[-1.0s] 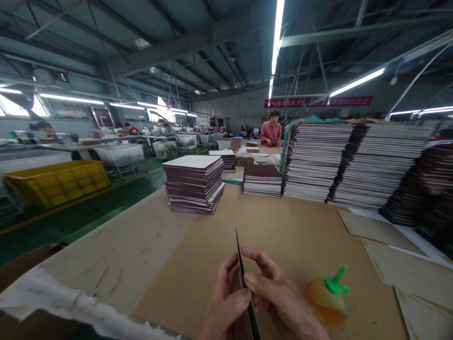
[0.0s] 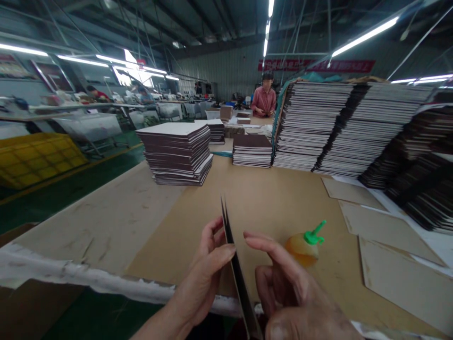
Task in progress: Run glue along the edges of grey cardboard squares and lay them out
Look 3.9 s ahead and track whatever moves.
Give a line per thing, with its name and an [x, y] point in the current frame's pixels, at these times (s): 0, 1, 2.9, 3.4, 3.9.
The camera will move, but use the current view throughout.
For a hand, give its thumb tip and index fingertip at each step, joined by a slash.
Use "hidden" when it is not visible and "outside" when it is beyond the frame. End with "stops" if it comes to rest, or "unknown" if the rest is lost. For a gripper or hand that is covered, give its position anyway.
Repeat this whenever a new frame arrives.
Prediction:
grey cardboard square: hidden hidden [259, 241] [259, 234] [259, 229]
grey cardboard squares: [237, 269] [239, 270] [239, 261] [242, 262] [235, 249]
left hand: [233, 244]/[229, 218] [233, 244]/[228, 216] [228, 242]/[226, 223] [229, 250]/[217, 222] [238, 299]/[227, 240]
right hand: outside/[248, 241] outside/[249, 284] [257, 323]/[253, 306] unknown

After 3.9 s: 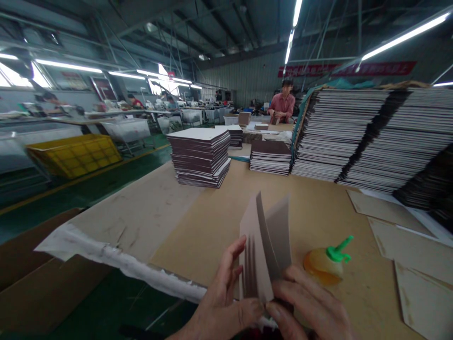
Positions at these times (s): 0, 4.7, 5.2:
grey cardboard square: [280, 236] [252, 223] [245, 216]
grey cardboard squares: [255, 253] [148, 231] [148, 231]
left hand: [257, 303]/[245, 243] [210, 229]/[208, 233] [219, 227]/[222, 223]

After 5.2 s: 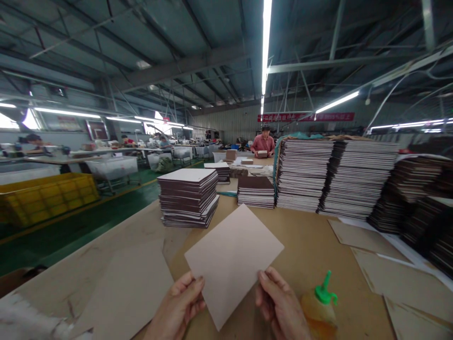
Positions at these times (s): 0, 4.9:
glue bottle with green nozzle: [319, 314] [308, 299]
right hand: [262, 269]/[259, 279] [301, 321]/[299, 278]

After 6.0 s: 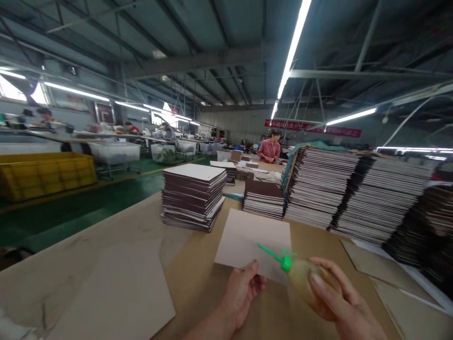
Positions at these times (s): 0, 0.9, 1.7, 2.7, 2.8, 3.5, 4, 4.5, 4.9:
grey cardboard square: [255, 243] [255, 242] [260, 244] [261, 245] stops
glue bottle with green nozzle: [311, 284] [266, 252] [260, 246] [256, 268] [254, 275] [257, 268] [262, 255] [260, 261] [267, 249]
left hand: [260, 262]/[259, 266] [262, 260]/[267, 265] [263, 262]/[269, 268] [264, 265]/[265, 277] [265, 265]/[264, 277] unknown
right hand: [313, 279]/[309, 267] [263, 250]/[268, 238] [259, 247]/[254, 244] [261, 274]/[248, 266] [262, 277]/[247, 269] [260, 275]/[249, 267] [261, 261]/[255, 254] [262, 260]/[256, 253] [267, 254]/[259, 246]

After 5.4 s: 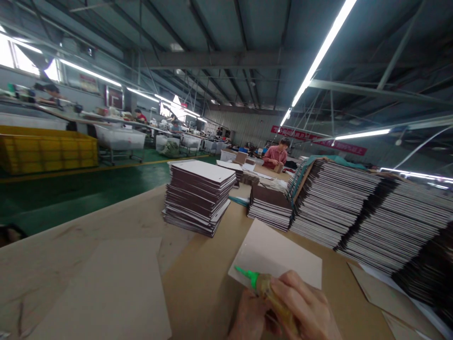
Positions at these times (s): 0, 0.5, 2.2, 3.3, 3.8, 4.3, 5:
grey cardboard square: [275, 262] [275, 261] [275, 275] [282, 280] [286, 283] [285, 281] [283, 276]
glue bottle with green nozzle: [276, 297] [285, 293] [305, 266] [340, 277] [351, 283] [374, 307] [394, 327]
left hand: [280, 290]/[282, 303] [280, 288]/[281, 299] [277, 290]/[278, 297] [285, 298]/[282, 300] [288, 302]/[288, 313] [288, 302]/[286, 311] [290, 301]/[286, 307]
right hand: [281, 297]/[271, 285] [286, 294]/[278, 284] [309, 264]/[302, 254] [335, 272]/[328, 266] [355, 285]/[345, 278] [366, 297]/[364, 302] [381, 312]/[384, 322]

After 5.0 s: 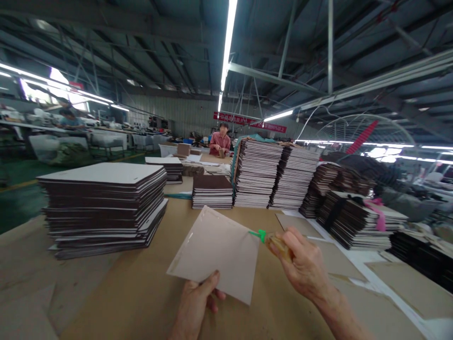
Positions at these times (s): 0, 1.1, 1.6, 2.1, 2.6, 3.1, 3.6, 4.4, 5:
grey cardboard square: [217, 252] [214, 250] [213, 250] [210, 249] [211, 250] [212, 250] [207, 248] [210, 249] [210, 251]
glue bottle with green nozzle: [280, 248] [286, 252] [288, 267] [288, 290] [286, 310] [285, 293] [286, 326] [283, 289] [283, 315]
left hand: [222, 271]/[222, 276] [218, 268]/[218, 274] [217, 268]/[217, 274] [216, 267]/[215, 274] stops
right hand: [274, 243]/[277, 248] [283, 252]/[283, 252] [284, 264]/[281, 263] [287, 295]/[282, 290] [287, 307]/[276, 296] [289, 302]/[278, 292] [289, 325]/[275, 313] [286, 295]/[277, 286] [286, 311]/[274, 301]

